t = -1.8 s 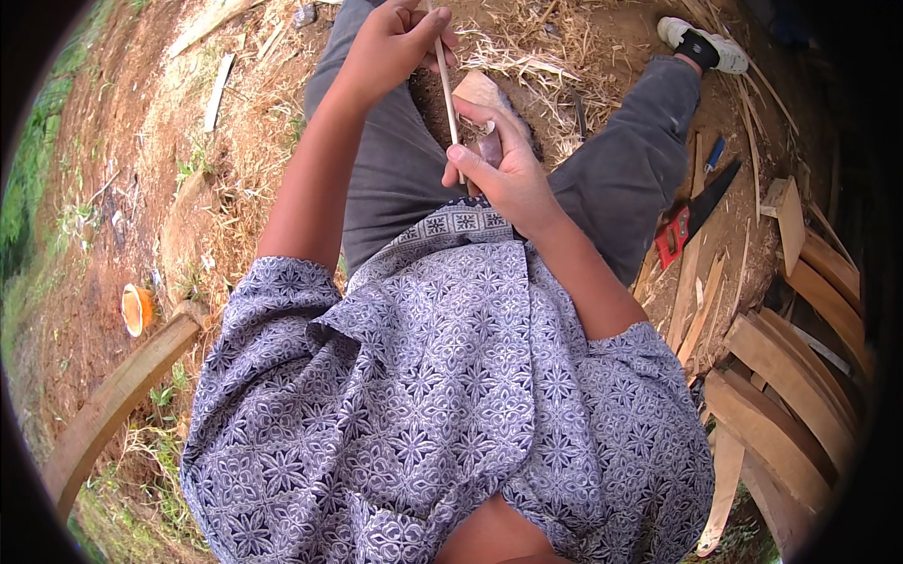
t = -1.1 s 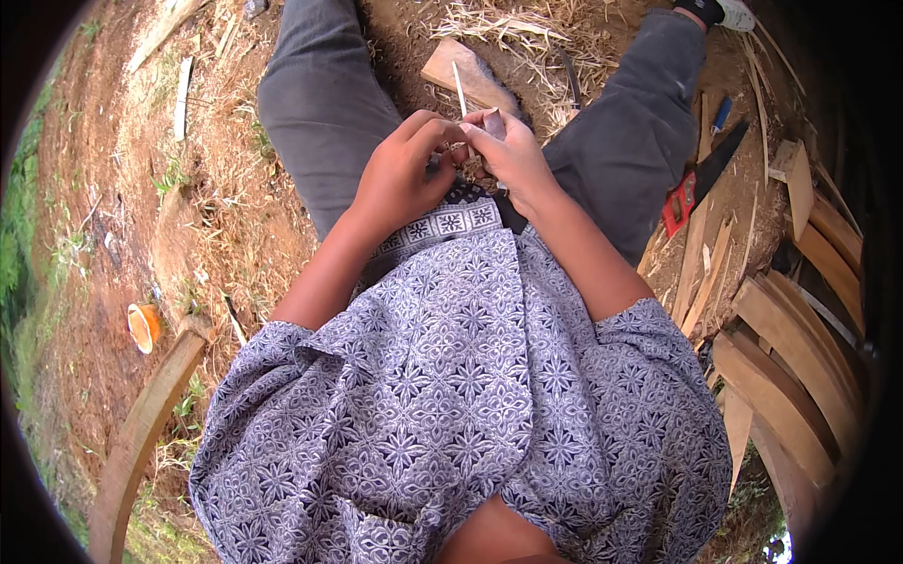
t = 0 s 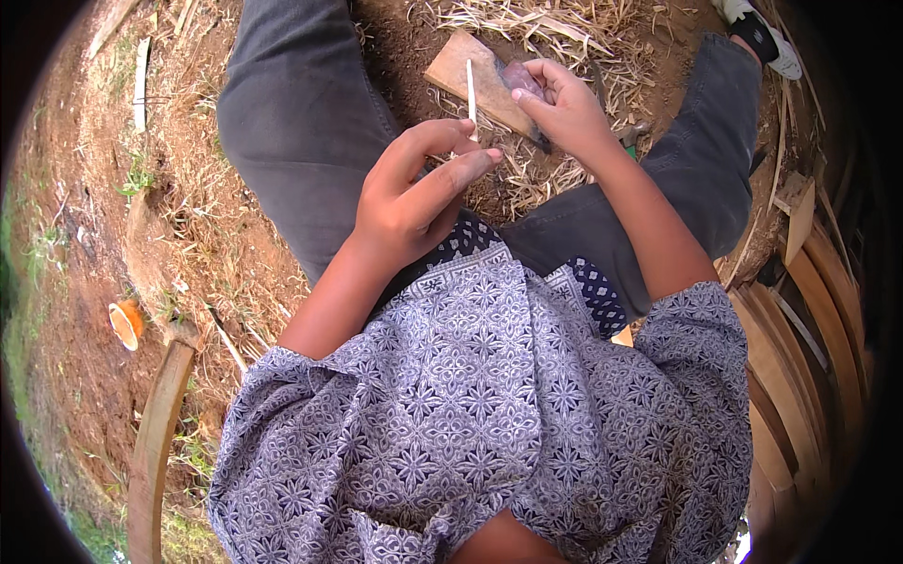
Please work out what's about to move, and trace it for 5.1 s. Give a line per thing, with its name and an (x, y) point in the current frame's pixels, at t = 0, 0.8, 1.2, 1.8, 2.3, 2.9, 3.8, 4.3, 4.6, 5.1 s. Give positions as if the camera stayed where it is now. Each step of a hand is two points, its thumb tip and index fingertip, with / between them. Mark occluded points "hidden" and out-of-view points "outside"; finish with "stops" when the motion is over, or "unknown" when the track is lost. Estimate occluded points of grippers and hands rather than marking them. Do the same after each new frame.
thin wooden stick: (473, 107) (390, 64) (397, 66) (413, 74) (423, 81) (436, 77) (442, 83) (404, 80) (396, 78) (406, 84)
folded piece of sandpaper: (522, 80) (524, 47) (501, 66) hidden hidden hidden (494, 76) hidden hidden hidden
left hand: (461, 174)/(495, 152) (323, 83)/(333, 56) (335, 85)/(344, 55) (357, 95)/(370, 71) (369, 107)/(383, 89) (372, 104)/(381, 86) (423, 105)/(435, 92) (379, 100)/(385, 84) (354, 91)/(354, 77) (380, 99)/(382, 83)
right hand: (514, 94)/(511, 77) (515, 55)/(516, 40) (495, 63)/(485, 42) (442, 90)/(423, 50) (441, 105)/(411, 61) (465, 89)/(442, 54) (481, 71)/(476, 45) (452, 92)/(431, 59) (445, 93)/(423, 62) (435, 111)/(408, 72)

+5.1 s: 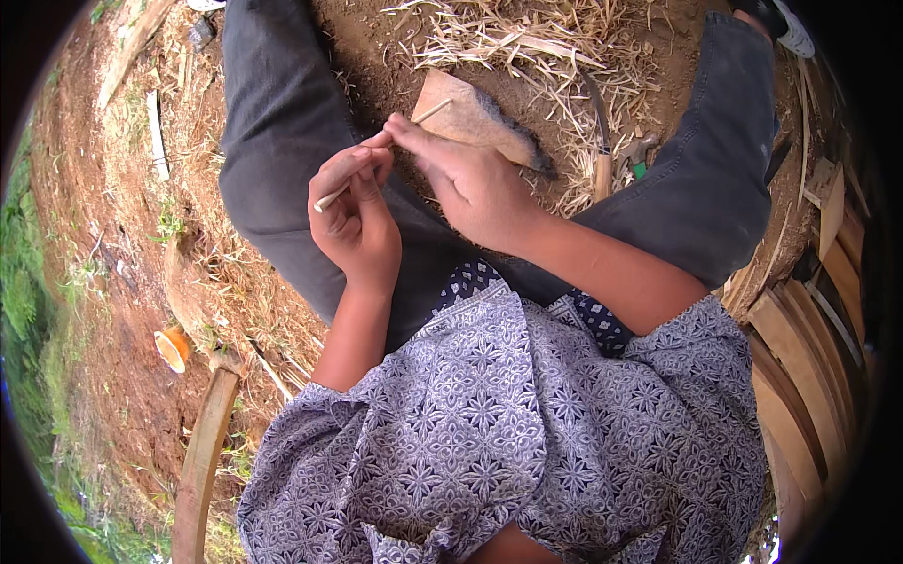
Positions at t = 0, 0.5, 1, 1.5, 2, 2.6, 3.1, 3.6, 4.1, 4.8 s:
thin wooden stick: (385, 145) (393, 145) (382, 128) (386, 123) (391, 130) (399, 120) (396, 128) (382, 142) (393, 141) (399, 141)
left hand: (363, 165)/(361, 149) (383, 150)/(389, 135) (367, 126)/(362, 110) (382, 119)/(377, 111) (393, 117)/(389, 113) (397, 112)/(386, 115) (390, 108)/(380, 106) (387, 132)/(378, 126) (383, 138)/(357, 119) (383, 146)/(377, 145)
right hand: (423, 161)/(389, 127) (435, 144)/(402, 109) (448, 121)/(425, 89) (452, 117)/(431, 86) (447, 134)/(423, 96) (469, 122)/(450, 91) (438, 128)/(410, 93) (432, 146)/(401, 111) (438, 129)/(427, 112) (428, 158)/(394, 106)

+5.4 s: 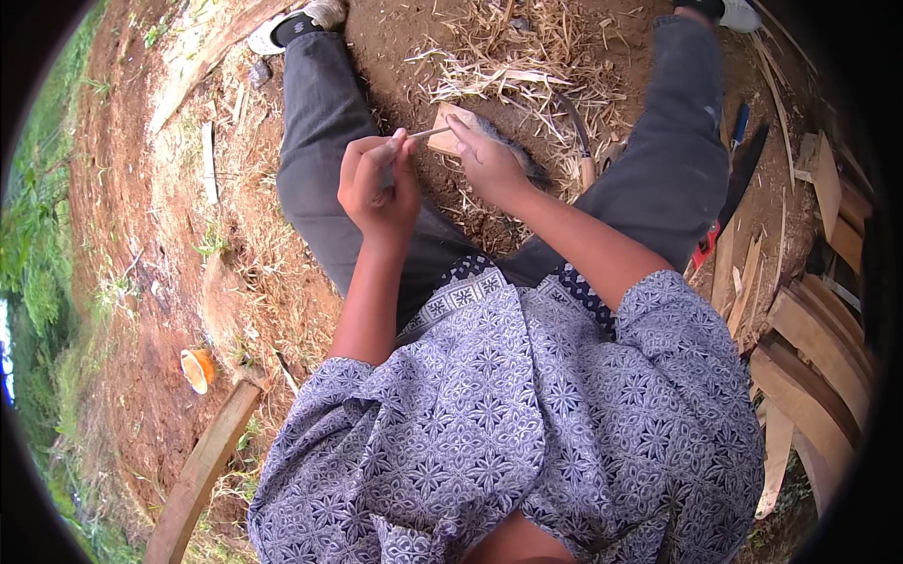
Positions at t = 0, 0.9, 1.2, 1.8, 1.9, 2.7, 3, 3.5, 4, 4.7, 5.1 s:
thin wooden stick: (415, 137) (402, 151) (409, 150) (415, 149) (416, 149) (416, 156) (415, 157) (415, 161) (430, 168) (435, 171) (438, 169)
folded piece of sandpaper: hidden hidden hidden hidden hidden (466, 120) (475, 120) (450, 139) stops
left hand: (404, 138)/(396, 142) (390, 157)/(392, 147) (389, 160)/(390, 143) (401, 158)/(401, 148) (403, 157)/(403, 148) (408, 166)/(404, 160) (407, 166)/(401, 158) (407, 171)/(403, 158) (428, 176)/(423, 166) (426, 177)/(422, 178) (432, 171)/(427, 174)
right hand: (463, 150)/(451, 123) (444, 156)/(428, 127) (460, 144)/(446, 123) (450, 148)/(441, 113) (448, 149)/(440, 114) (452, 123)/(457, 113) (465, 120)/(469, 111) (436, 158)/(442, 144) (450, 150)/(441, 139) (450, 135)/(446, 132) (447, 140)/(447, 135)

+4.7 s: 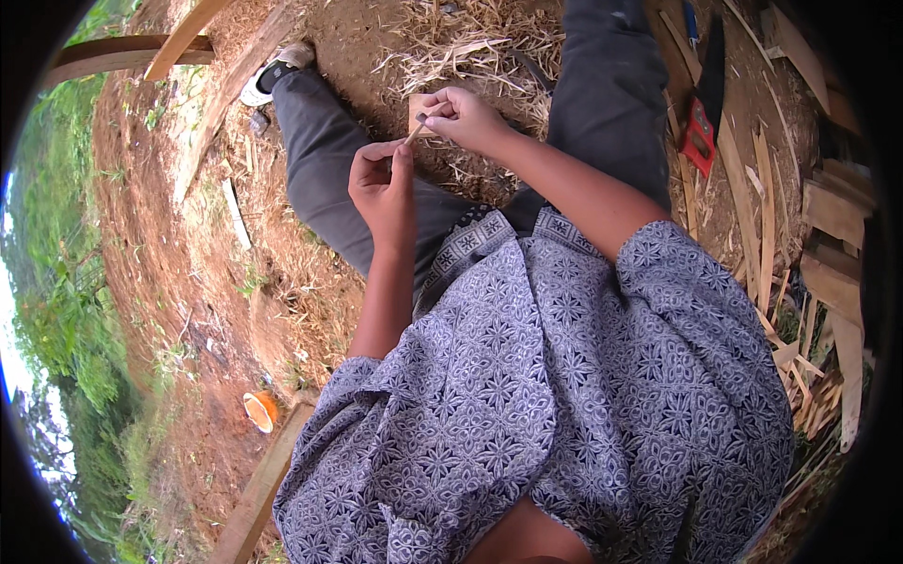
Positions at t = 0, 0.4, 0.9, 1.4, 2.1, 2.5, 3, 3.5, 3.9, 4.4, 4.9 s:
thin wooden stick: (408, 140) (408, 135) (398, 133) (401, 129) (394, 135) (385, 142) (395, 139) (397, 143) stops
left hand: (400, 146)/(399, 149) (403, 138)/(399, 142) (390, 137)/(390, 141) (391, 133)/(392, 139) (387, 139)/(386, 142) (369, 151)/(370, 155) (387, 146)/(383, 153) (387, 153)/(381, 159) (385, 147)/(382, 155) (383, 153)/(376, 157) (380, 160)/(376, 157)
right hand: (424, 114)/(422, 114) (421, 118)/(423, 116) (418, 117)/(423, 124) (417, 114)/(421, 121) (402, 124)/(403, 124) (407, 121)/(409, 125) (404, 127)/(407, 131) (406, 135)/(411, 140) (396, 135)/(402, 141) (408, 134)/(415, 142) (399, 139)/(415, 149)

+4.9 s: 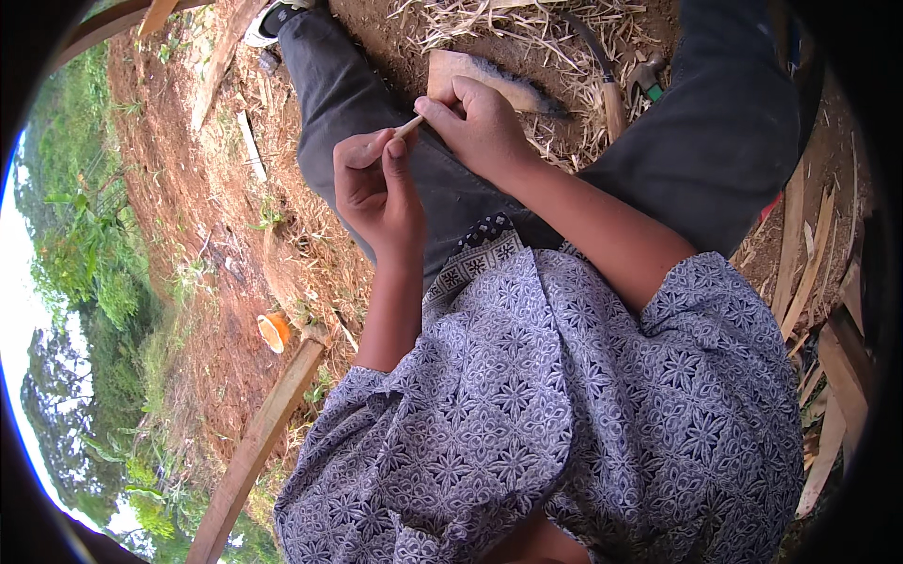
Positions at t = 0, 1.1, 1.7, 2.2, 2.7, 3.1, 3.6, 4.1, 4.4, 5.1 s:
thin wooden stick: (406, 128) (396, 132) (399, 126) (419, 110) (390, 105) (336, 115) (338, 115) (353, 101) (432, 72) (390, 112)
folded piece of sandpaper: hidden hidden hidden hidden (527, 49) (533, 130) (525, 133) (510, 99) hidden hidden
left hand: (388, 143)/(383, 137) (394, 132)/(392, 137) (378, 139)/(370, 140) (412, 116)/(401, 121) (296, 144)/(304, 144) (235, 207)/(249, 196) (226, 211)/(241, 196) (229, 205)/(245, 191) (364, 117)/(320, 85) (351, 120)/(348, 119)
right hand: (418, 106)/(438, 116) (410, 108)/(428, 123) (434, 85)/(447, 94) (425, 86)/(438, 100) (508, 13)/(501, 27) (462, 56)/(437, 56) (454, 62)/(432, 56) (500, 34)/(445, 38) (469, 54)/(457, 41) (482, 66)/(480, 60)

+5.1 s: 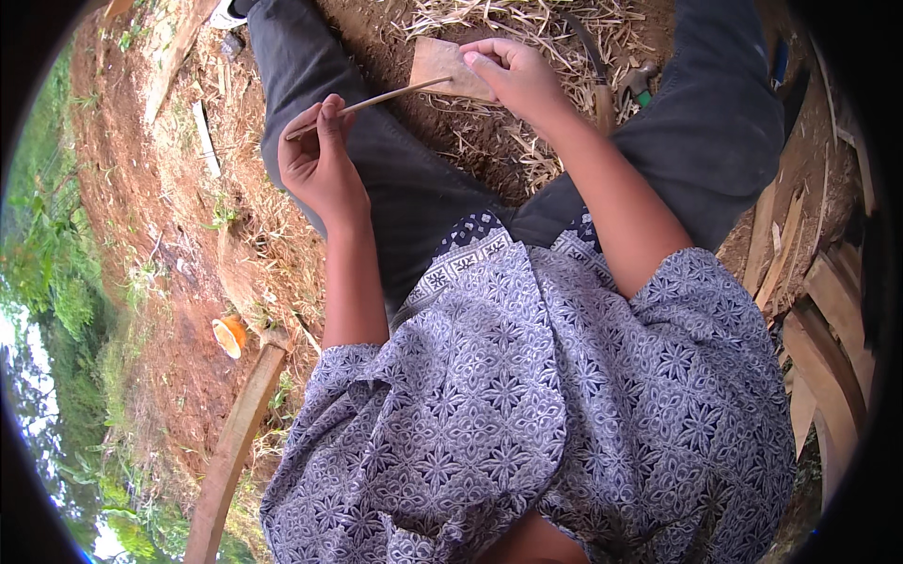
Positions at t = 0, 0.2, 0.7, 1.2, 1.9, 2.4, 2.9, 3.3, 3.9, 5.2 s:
thin wooden stick: (370, 102) (396, 115) (422, 132) (423, 134) (414, 143) (413, 141) (420, 142) (419, 150) (426, 139) (425, 130)
left hand: (327, 109)/(323, 107) (368, 137)/(359, 132) (414, 151)/(403, 155) (420, 155)/(403, 167) (403, 154)/(395, 161) (407, 152)/(397, 166) (408, 154)/(401, 166) (421, 162)/(405, 177) (408, 160)/(400, 170) (419, 149)/(423, 142)
right hand: (467, 58)/(463, 52) (462, 72)/(468, 73) (452, 80)/(473, 88) (448, 85)/(466, 92) (434, 99)/(453, 109) (433, 93)/(455, 103) (428, 101)/(453, 108) (425, 119)/(449, 128) (439, 105)/(461, 114) (475, 86)/(478, 86)

